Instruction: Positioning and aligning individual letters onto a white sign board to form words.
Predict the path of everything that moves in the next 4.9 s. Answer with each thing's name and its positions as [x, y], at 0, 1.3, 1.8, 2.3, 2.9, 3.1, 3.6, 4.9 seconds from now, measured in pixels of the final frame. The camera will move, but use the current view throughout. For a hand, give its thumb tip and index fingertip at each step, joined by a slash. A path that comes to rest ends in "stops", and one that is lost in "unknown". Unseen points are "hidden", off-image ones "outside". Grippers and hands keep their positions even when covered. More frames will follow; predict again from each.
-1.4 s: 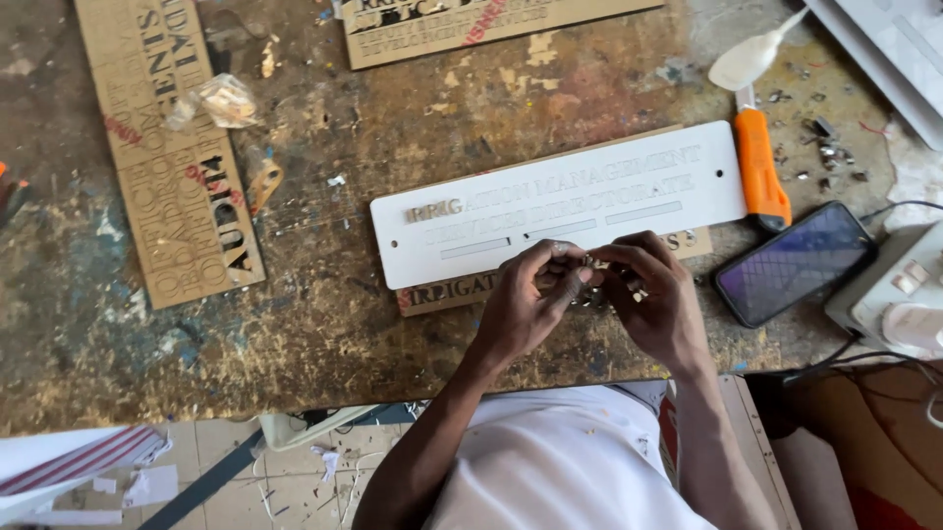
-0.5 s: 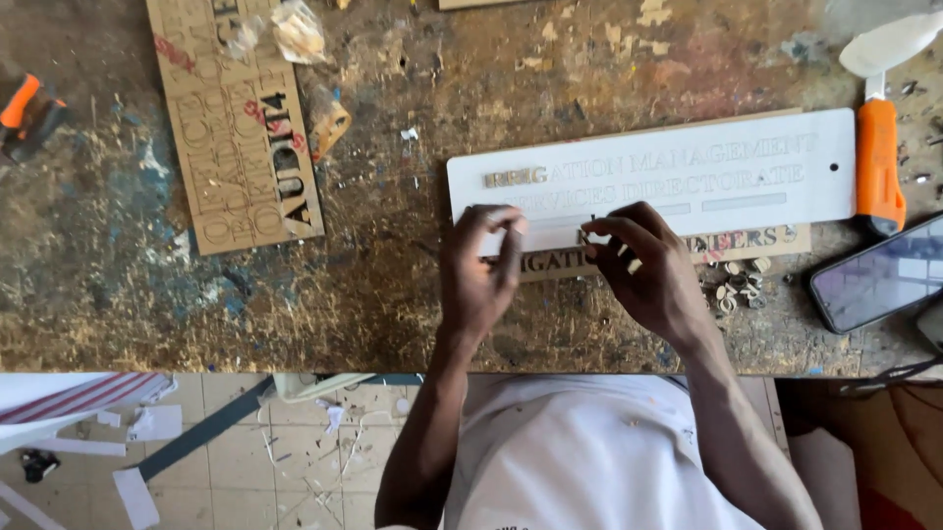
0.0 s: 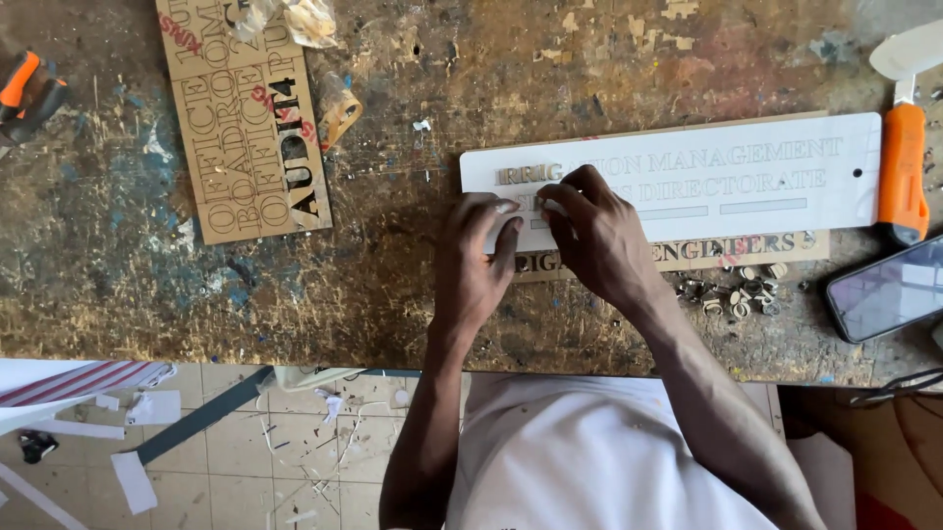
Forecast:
gold letter I: hidden hidden hidden hidden hidden hidden [738, 292] [613, 184]
left hand: [516, 221]/[517, 205] [565, 228]/[571, 220] [710, 303]/[710, 296] [709, 303]/[719, 298] [704, 303]/[710, 287] [697, 301]/[706, 286] [722, 304]/[724, 292] [625, 263]/[623, 263]
right hand: [549, 208]/[541, 200] [611, 229]/[605, 211] [736, 311]/[731, 295] [730, 322]/[727, 296] [719, 316]/[716, 291] [719, 306]/[710, 288] [736, 294]/[737, 283] [609, 193]/[609, 179]

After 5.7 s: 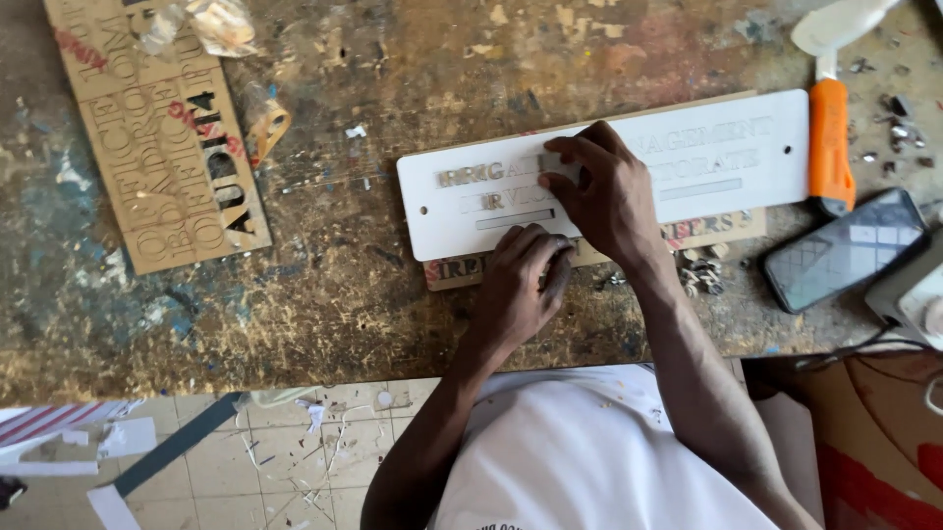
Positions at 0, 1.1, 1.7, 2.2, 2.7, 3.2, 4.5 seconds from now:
gold letter A: hidden hidden [718, 280] [723, 272] [714, 269] [720, 270] [523, 180]
left hand: [570, 249]/[569, 253] [674, 285]/[678, 266] [702, 292]/[702, 268] [704, 283]/[715, 265] [697, 282]/[713, 263] [700, 278]/[710, 260] [513, 192]/[513, 173]
right hand: [544, 177]/[548, 149] [707, 275]/[695, 270] [723, 273]/[720, 269] [717, 276]/[702, 257] [701, 279]/[697, 271] [705, 278]/[707, 270] [604, 263]/[597, 251]

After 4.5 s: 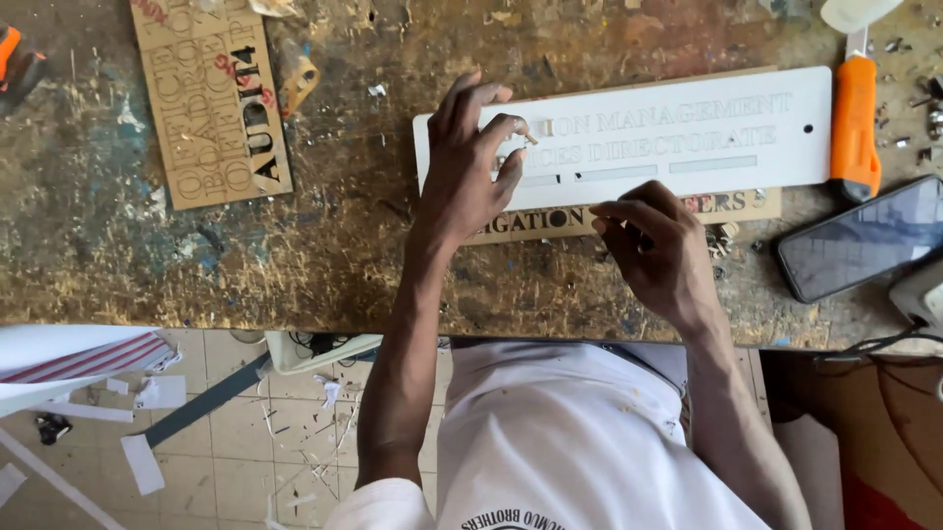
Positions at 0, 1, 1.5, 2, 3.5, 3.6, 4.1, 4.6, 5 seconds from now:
gold letter D: hidden hidden hidden hidden [681, 217] [682, 214] [623, 187] [625, 194] [661, 220]
left hand: [519, 153]/[520, 132] [512, 150]/[517, 126] [513, 144]/[522, 123] [515, 145]/[522, 126] [669, 230]/[679, 209] [673, 227]/[683, 210] [612, 198]/[624, 180] [611, 202]/[618, 200] [655, 231]/[658, 229]
right hand: [599, 223]/[594, 212] [589, 192]/[582, 186] [592, 191]/[584, 185] [590, 192]/[583, 184] [670, 236]/[684, 169] [670, 235]/[682, 168] [626, 207]/[631, 178] [626, 205]/[629, 182] [662, 231]/[663, 207]

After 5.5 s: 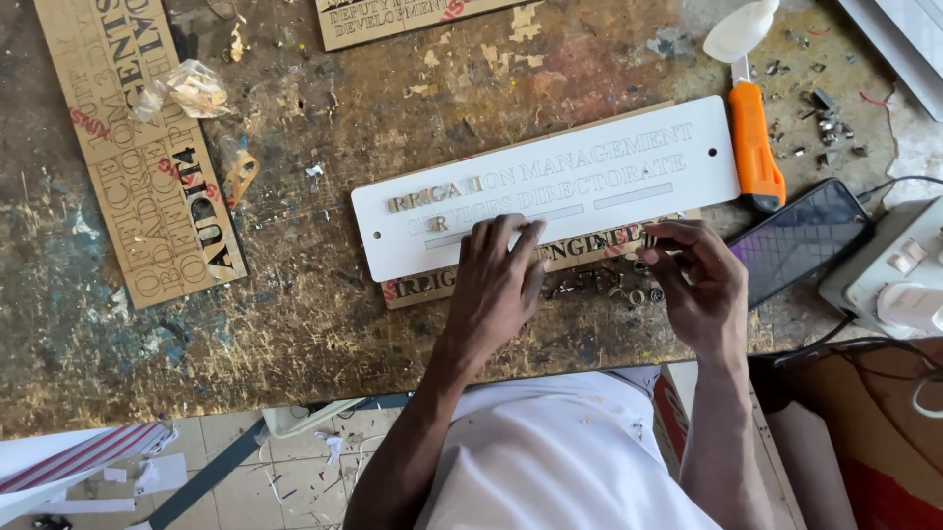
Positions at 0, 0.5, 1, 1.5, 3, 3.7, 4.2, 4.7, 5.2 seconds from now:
gold letter D: [648, 240] [618, 221] [555, 200] [523, 201] stops
left hand: [541, 257]/[540, 226] [519, 273]/[508, 226] [491, 281]/[480, 270] [488, 279]/[480, 274] [518, 273]/[507, 249] stops
right hand: [653, 254]/[650, 235] [620, 231]/[611, 208] [551, 207]/[550, 189] [527, 207]/[522, 193] [653, 255]/[647, 238] [653, 262]/[636, 250] [665, 261]/[653, 255] [655, 260]/[648, 254] [649, 255]/[654, 254]

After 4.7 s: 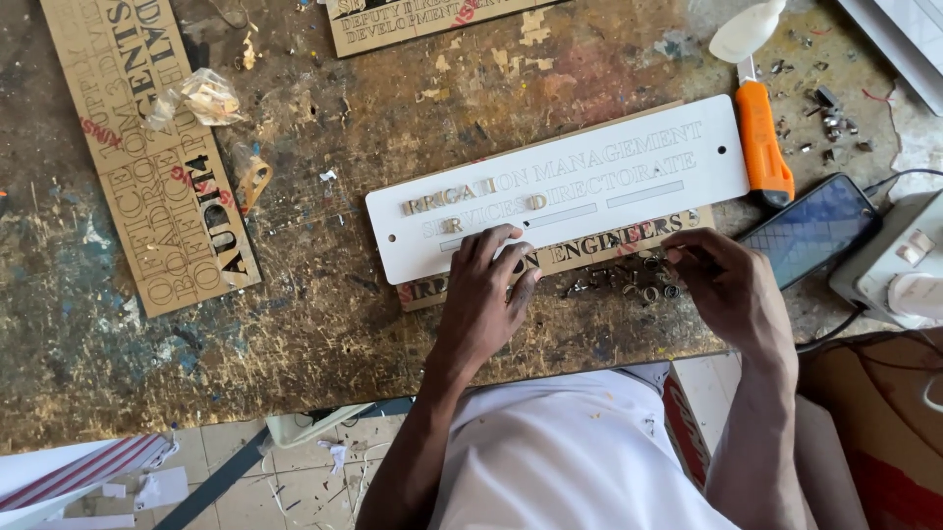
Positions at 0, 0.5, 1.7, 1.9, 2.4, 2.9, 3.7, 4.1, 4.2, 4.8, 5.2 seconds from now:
small dark-edged cut-out letter: hidden hidden [649, 265] [653, 268] [644, 279] [634, 273] [624, 238] [548, 227] [571, 203] [632, 156] [633, 214]
left hand: [536, 270]/[526, 249] [537, 270]/[525, 249] [560, 274]/[555, 256] [631, 288]/[645, 274] [635, 278]/[645, 266] [627, 275]/[631, 261] [588, 260]/[594, 250] [542, 238]/[548, 229] [536, 234]/[543, 225] [530, 244]/[532, 238] [531, 242]/[534, 234]
right hand: [672, 257]/[664, 251] [667, 252]/[671, 250] [651, 283]/[657, 252] [644, 284]/[648, 253] [642, 288]/[643, 272] [649, 278]/[639, 266] [644, 236]/[630, 233] [560, 232]/[540, 220] [576, 215]/[559, 197] [640, 163]/[627, 149] [633, 228]/[631, 206]

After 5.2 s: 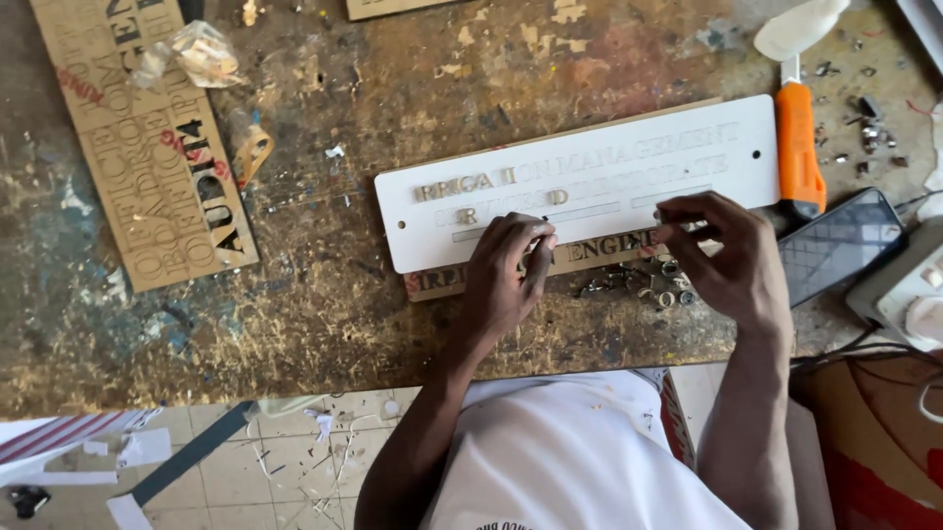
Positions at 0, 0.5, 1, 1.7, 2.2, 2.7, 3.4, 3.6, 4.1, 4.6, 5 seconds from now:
small dark-edged cut-out letter: [659, 218] [639, 229] [635, 235] [629, 234] [624, 233] [630, 231] [625, 242] [623, 244] [612, 243] [610, 245] [636, 242]
left hand: [551, 241]/[554, 232] [555, 251]/[554, 235] [437, 235]/[418, 200] [518, 273]/[524, 228] [530, 282]/[534, 232] [529, 281]/[533, 231] [528, 279]/[532, 232] [524, 271]/[534, 243] [526, 270]/[536, 244] [528, 270]/[535, 245] [528, 281]/[538, 246]
right hand: [660, 233]/[659, 209] [638, 246]/[641, 226] [635, 253]/[636, 229] [627, 252]/[628, 227] [625, 250]/[623, 228] [630, 248]/[631, 226] [631, 254]/[623, 233] [637, 246]/[617, 236] [615, 259]/[612, 237] [615, 252]/[606, 239] [640, 260]/[643, 237]

